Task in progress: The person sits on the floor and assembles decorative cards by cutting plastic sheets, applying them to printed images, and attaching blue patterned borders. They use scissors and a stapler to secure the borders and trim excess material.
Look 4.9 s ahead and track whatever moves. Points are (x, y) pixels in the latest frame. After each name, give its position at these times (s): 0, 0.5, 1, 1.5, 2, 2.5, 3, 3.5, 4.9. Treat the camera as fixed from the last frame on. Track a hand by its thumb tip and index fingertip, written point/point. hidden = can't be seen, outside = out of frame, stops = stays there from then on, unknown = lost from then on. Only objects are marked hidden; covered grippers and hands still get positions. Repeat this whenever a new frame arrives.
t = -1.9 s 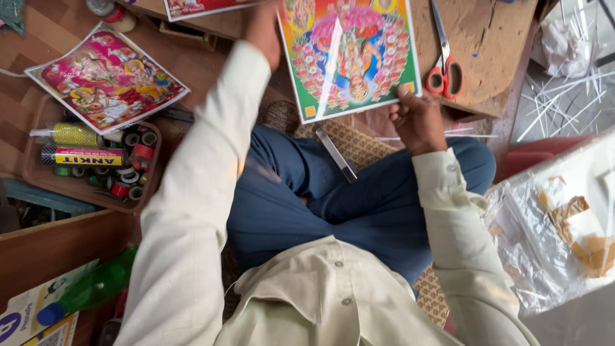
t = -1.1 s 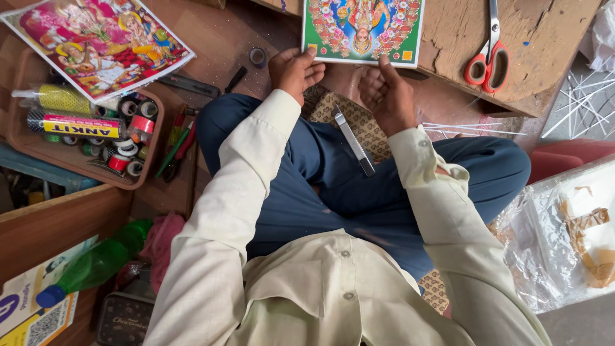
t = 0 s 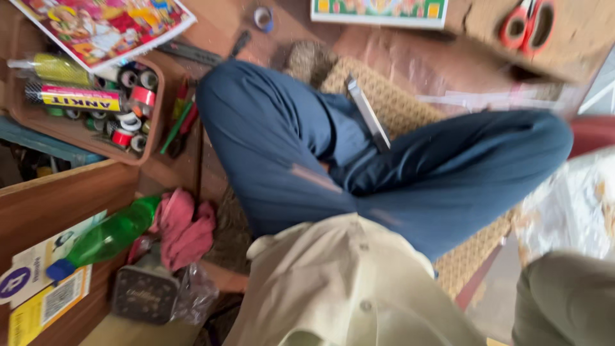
roll of blue dotted tape: (262, 17) (262, 17) (262, 17) (262, 17) (263, 18) (330, 34) (369, 62) (342, 46) (292, 15)
slim metal stapler: (368, 114) (368, 114) (368, 114) (368, 114) (361, 103) (363, 108) stops
left hand: (294, 47)/(264, 1) (315, 25)/outside (216, 203)/(126, 149) (139, 148)/outside (262, 49)/(264, 23) (319, 52)/(320, 35) (369, 83)/(360, 68) (353, 53)/(334, 47) (312, 17)/(304, 13)
right hand: (421, 113)/(432, 93) (379, 82)/(386, 73) (423, 77)/(432, 66) (479, 101)/(495, 90) (358, 120)/(366, 106) (371, 74)/(375, 52) (378, 66)/(376, 60) (404, 38)/(403, 41) (443, 25)/(438, 35)

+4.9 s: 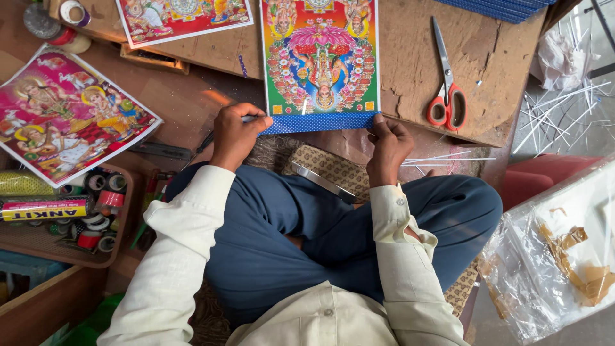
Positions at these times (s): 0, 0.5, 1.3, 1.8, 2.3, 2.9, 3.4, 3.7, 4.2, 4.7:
roll of blue dotted tape: (250, 122) (254, 125) (254, 121) (253, 125) (256, 129) (269, 136) (269, 136) (275, 133) stops
orange-handled scissors: (448, 84) (448, 84) (448, 84) (448, 84) (448, 84) (448, 84) (448, 84) (445, 80) (406, 128) (304, 184)
left hand: (268, 120)/(261, 117) (274, 124)/(259, 122) (272, 121)/(262, 120) (271, 121)/(266, 122) (272, 123)/(271, 125) (281, 127)/(281, 129) (283, 127)/(282, 129) (285, 122)/(287, 125) stops
right hand: (380, 115)/(378, 122) (381, 115)/(379, 120) (380, 114)/(378, 121) (377, 111)/(377, 120) (378, 111)/(397, 113) (362, 139)/(358, 106) (390, 131)/(403, 119) (440, 104)/(453, 102) (414, 140)/(397, 143) (308, 197)/(308, 207)

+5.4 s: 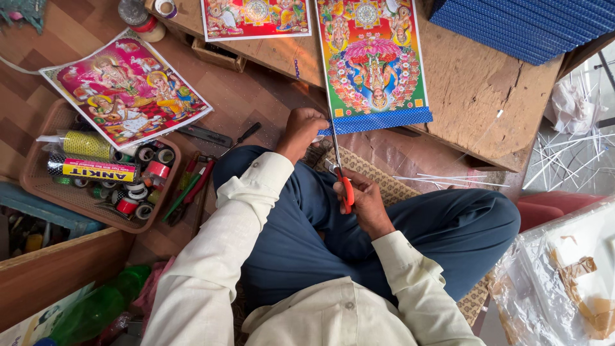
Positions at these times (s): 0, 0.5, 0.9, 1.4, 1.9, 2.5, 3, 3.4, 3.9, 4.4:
green and red deity picture card: (372, 60) (372, 61) (372, 62) (375, 61) (382, 60) (425, 118) (394, 128) (394, 120) stops
roll of blue dotted tape: (319, 129) (318, 130) (319, 124) (310, 116) hidden hidden (268, 117) stops
orange-handled scissors: (340, 171) (346, 173) (352, 189) (345, 197) stops
left hand: (327, 121)/(327, 123) (328, 125)/(329, 125) (326, 123)/(329, 119) (314, 118)/(311, 97) (299, 106)/(289, 89) (435, 93)/(432, 41) (360, 89)/(355, 77) (355, 76)/(355, 78) (354, 71)/(352, 79) (353, 70)/(349, 80)
right hand: (337, 185)/(335, 171) (344, 184)/(337, 175) (346, 212)/(356, 197) (379, 130)/(373, 132) (364, 115)/(369, 110) (483, 156)/(484, 141) (447, 138)/(448, 128) (457, 122)/(453, 123) stops

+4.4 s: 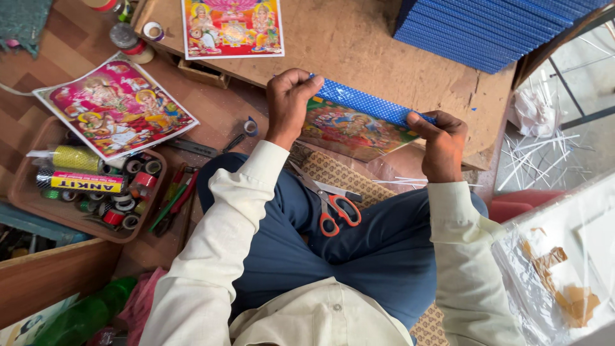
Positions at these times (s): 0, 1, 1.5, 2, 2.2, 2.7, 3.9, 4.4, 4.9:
green and red deity picture card: (358, 120) (356, 120) (356, 121) (352, 121) (352, 119) (353, 112) (363, 118) (362, 132) (360, 139)
slim metal stapler: (338, 191) (338, 191) (338, 191) (338, 191) (338, 191) (338, 191) (336, 183) (361, 209) (374, 195)
left hand: (320, 78)/(317, 87) (321, 74)/(314, 87) (320, 75)/(313, 89) (320, 75)/(315, 87) (320, 74)/(316, 85) (320, 75)/(317, 85) (320, 75)/(317, 86) (310, 104)/(308, 112) (307, 115)/(306, 122)
right hand: (412, 117)/(412, 121) (415, 114)/(418, 119) (403, 118)/(405, 99) (365, 107)/(371, 106) (366, 106)/(376, 89) (365, 120)/(354, 97) (341, 185)/(344, 178) (372, 202)/(344, 201) (364, 207)/(384, 181)

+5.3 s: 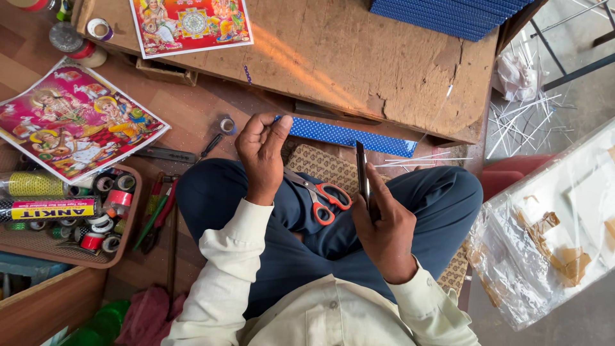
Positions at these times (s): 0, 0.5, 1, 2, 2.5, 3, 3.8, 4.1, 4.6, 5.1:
green and red deity picture card: (348, 138) (346, 139) (344, 136) (345, 136) (343, 139) (345, 139) (344, 139) (346, 138) (342, 126) (336, 123)
slim metal stapler: (363, 183) (360, 183) (364, 173) (346, 197) (338, 194) (336, 193) (343, 184) (367, 186) (343, 226) (343, 226)
left hand: (285, 119)/(285, 124) (284, 120)/(285, 125) (286, 119)/(286, 125) (286, 120)/(284, 126) (285, 122)/(284, 128) (285, 122)/(285, 128) (288, 128)/(287, 135) (286, 127)/(287, 133) (288, 109)/(287, 114) (290, 99)/(286, 103)
right hand: (359, 196)/(373, 164) (356, 196)/(368, 163) (362, 186)/(365, 152) (344, 199)/(361, 153) (336, 195)/(351, 149) (333, 192)/(350, 146) (340, 183)/(356, 136) (363, 195)/(380, 148) (341, 163)/(361, 124) (325, 106)/(336, 105)

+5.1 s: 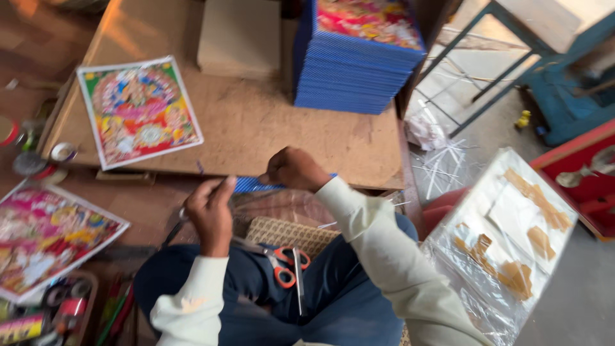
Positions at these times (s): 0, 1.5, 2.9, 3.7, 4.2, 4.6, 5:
green and red deity picture card: (274, 192) (295, 182) (284, 187) (290, 187) (292, 187) stops
left hand: (231, 180)/(229, 184) (299, 178)/(286, 150) (264, 177)/(270, 174) (257, 182)/(248, 174) (273, 175)/(274, 167) (279, 178)/(278, 166) (277, 179)/(280, 167)
right hand: (263, 181)/(272, 178) (330, 165)/(327, 168) (294, 180)/(291, 173) (341, 167)/(334, 166) (290, 204)/(291, 195) (261, 215)/(273, 212) (255, 227)/(267, 212)

